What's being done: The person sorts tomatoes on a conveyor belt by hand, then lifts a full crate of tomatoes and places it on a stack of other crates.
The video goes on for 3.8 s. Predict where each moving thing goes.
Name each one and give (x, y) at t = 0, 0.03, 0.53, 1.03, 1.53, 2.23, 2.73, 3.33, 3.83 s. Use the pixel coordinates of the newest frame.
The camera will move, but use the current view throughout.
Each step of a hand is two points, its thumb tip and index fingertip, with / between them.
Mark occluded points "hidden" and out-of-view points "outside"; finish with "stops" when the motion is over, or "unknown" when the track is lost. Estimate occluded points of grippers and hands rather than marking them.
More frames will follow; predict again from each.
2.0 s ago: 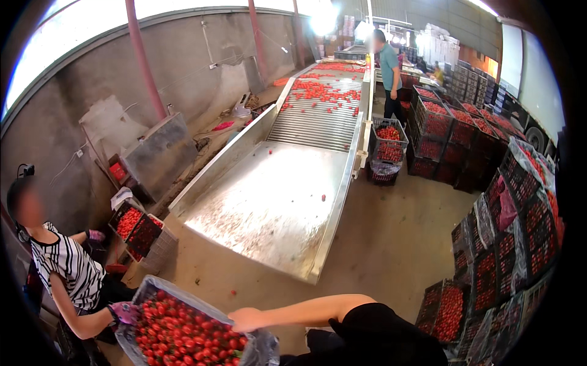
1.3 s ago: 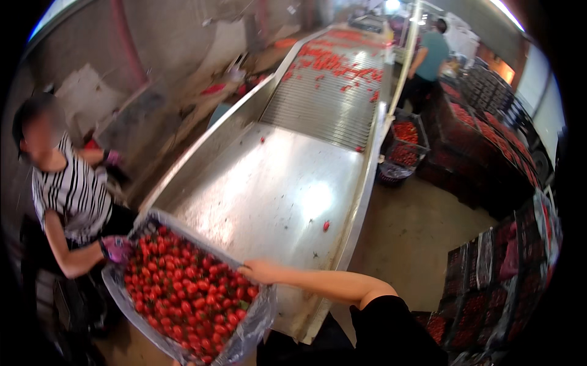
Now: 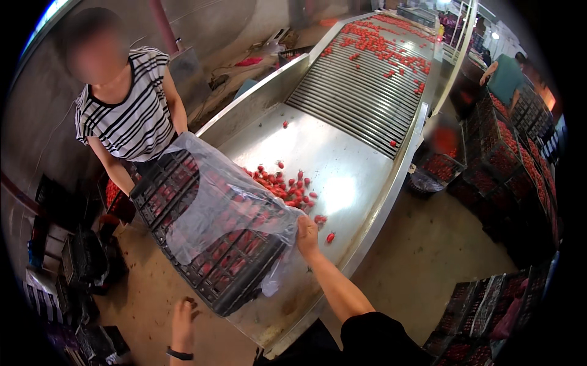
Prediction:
black plastic tomato crate with clear liner: (216, 224) (215, 220) (220, 219) (246, 177) (245, 148) (177, 223) outside outside hidden
left hand: (183, 309)/(187, 307) (186, 303)/(192, 302) (200, 289)/(206, 291) (204, 192)/(197, 206) (236, 55)/(227, 76) (114, 312)/(125, 309) outside outside unknown
right hand: (296, 228)/(288, 229) (298, 218)/(288, 219) (301, 219)/(290, 218) (322, 176)/(302, 177) (341, 151)/(310, 150) (312, 175)/(285, 177) (132, 343)/(149, 347) outside unknown

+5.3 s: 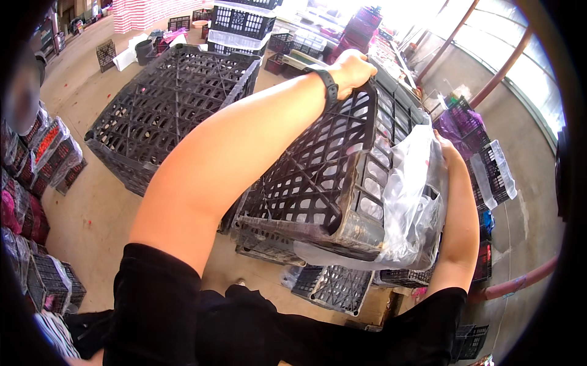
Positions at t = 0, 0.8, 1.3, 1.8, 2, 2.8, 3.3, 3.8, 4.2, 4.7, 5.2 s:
black plastic tomato crate with clear liner: (344, 174) (332, 169) (297, 187) (297, 187) hidden hidden hidden hidden hidden hidden hidden
black plastic tomato crate with clear liner: (51, 149) (51, 149) (51, 149) (51, 149) (51, 149) (51, 149) (56, 151) (58, 151) (58, 151) (63, 149) (63, 149)
left hand: (380, 71)/(372, 64) (313, 84)/(307, 81) (154, 239)/(163, 242) (80, 250)/(83, 246) (69, 239)/(72, 237) (31, 197)/(32, 198) (40, 167)/(41, 163) (45, 162)/(46, 159) (44, 156)/(46, 153) (43, 150)/(46, 147) (44, 151)/(46, 149)
right hand: (433, 128)/(423, 138) (393, 123)/(400, 126) (391, 178)/(375, 167) (130, 232)/(137, 230) (128, 218)/(136, 219) (60, 177)/(61, 179) (50, 184)/(56, 189) (48, 182)/(50, 186) (48, 175)/(49, 180) (52, 209)/(53, 209) (42, 178)/(45, 182)

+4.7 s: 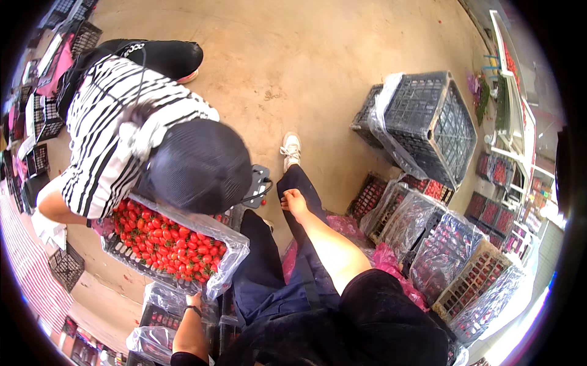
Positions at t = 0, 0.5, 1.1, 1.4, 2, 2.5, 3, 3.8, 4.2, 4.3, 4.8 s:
black plastic tomato crate with clear liner: (172, 242) (173, 244) (171, 230) (175, 215) (158, 212) (213, 78) outside outside (452, 2) (452, 4) (454, 9)
left hand: (199, 291)/(193, 290) (201, 290)/(195, 289) (212, 277)/(205, 277) (208, 272)/(202, 271) (180, 229)/(172, 222) (211, 106)/(204, 101) (267, 21)/(263, 20) outside outside outside (444, 2)/outside
right hand: (285, 193)/(284, 194) (240, 240)/(244, 231) (237, 225)/(237, 214) (239, 216)/(240, 205) (228, 206)/(224, 200) (289, 93)/(285, 92) (351, 36)/(348, 37) (435, 18)/(432, 20) (471, 31)/(467, 32) (473, 35)/(470, 35) (474, 43)/(471, 44)

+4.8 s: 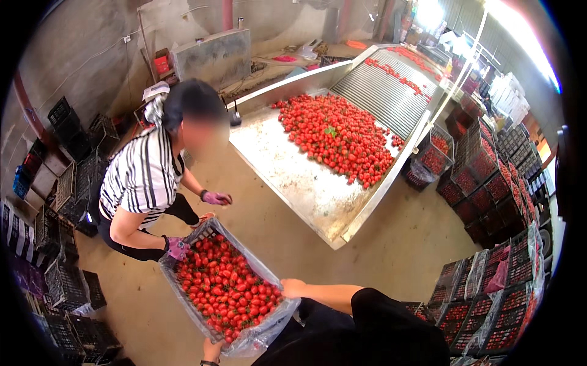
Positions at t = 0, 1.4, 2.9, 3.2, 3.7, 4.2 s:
black plastic tomato crate with clear liner: (227, 288) (277, 149) (370, 89) (381, 82) (388, 61) (400, 55)
left hand: (223, 341)/(217, 335) (260, 218)/(256, 215) (349, 81)/(347, 84) (368, 54)/(366, 60) (381, 5)/(376, 8) (409, 8)/(396, 10)
right hand: (282, 293)/(283, 286) (303, 213)/(293, 200) (385, 100)/(379, 96) (391, 100)/(383, 97) (393, 99)/(388, 94) (396, 97)/(393, 93)

